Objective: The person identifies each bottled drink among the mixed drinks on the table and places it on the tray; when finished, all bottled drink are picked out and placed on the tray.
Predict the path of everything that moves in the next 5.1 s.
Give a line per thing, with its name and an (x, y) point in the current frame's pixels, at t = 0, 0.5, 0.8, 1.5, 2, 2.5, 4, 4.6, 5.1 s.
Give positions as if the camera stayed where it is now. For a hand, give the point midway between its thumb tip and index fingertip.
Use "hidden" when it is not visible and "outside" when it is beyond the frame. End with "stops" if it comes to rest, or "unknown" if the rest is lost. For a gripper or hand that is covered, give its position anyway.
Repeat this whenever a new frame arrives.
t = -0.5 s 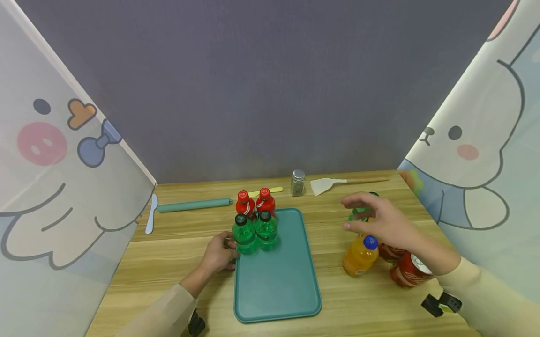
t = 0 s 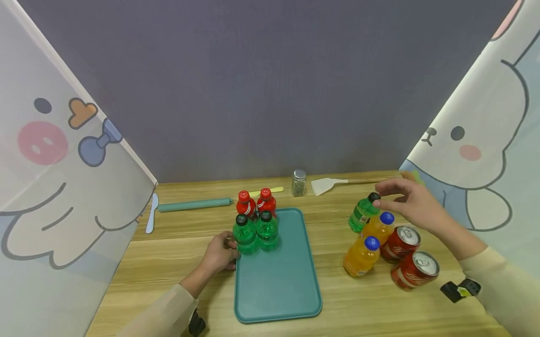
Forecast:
green soda bottle with black cap: (364, 213) (364, 213) (364, 213) (365, 213) (365, 213) (367, 209) (327, 208) (295, 227) (291, 233)
right hand: (380, 198) (387, 200) (384, 201) (376, 205) (375, 205) (378, 199) (333, 197) (297, 218) (290, 225)

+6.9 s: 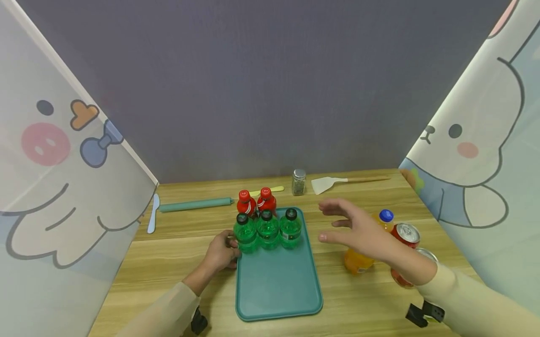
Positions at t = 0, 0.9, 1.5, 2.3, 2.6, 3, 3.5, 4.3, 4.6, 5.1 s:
orange soda bottle with blue cap: (359, 260) (359, 260) (359, 260) (361, 253) (360, 253) (361, 251) (350, 242) (288, 246) (266, 256) (251, 260)
right hand: (321, 222) (381, 243) (373, 252) (369, 252) (369, 253) (370, 252) (359, 242) (288, 244) (262, 257) (245, 262)

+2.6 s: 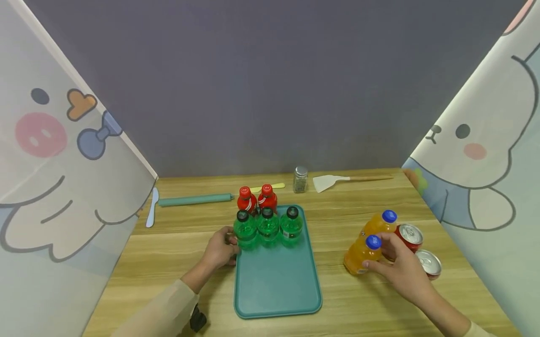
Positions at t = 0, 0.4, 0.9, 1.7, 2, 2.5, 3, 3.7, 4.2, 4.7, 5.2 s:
orange soda bottle with blue cap: (363, 255) (364, 253) (353, 243) (289, 245) (266, 255) (251, 259) (247, 260) stops
right hand: (371, 255) (372, 253) (361, 243) (289, 243) (262, 256) (245, 260) (241, 263) (244, 265) (278, 256) (333, 231) (391, 214)

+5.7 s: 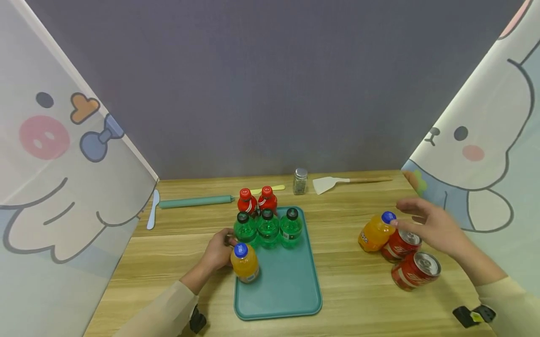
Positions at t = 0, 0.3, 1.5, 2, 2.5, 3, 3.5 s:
orange soda bottle with blue cap: (376, 232) (376, 232) (367, 230) (360, 231) (335, 241) (299, 254) (275, 260)
right hand: (402, 216) (394, 222) (378, 223) (372, 221) (342, 232) (299, 246) (271, 255)

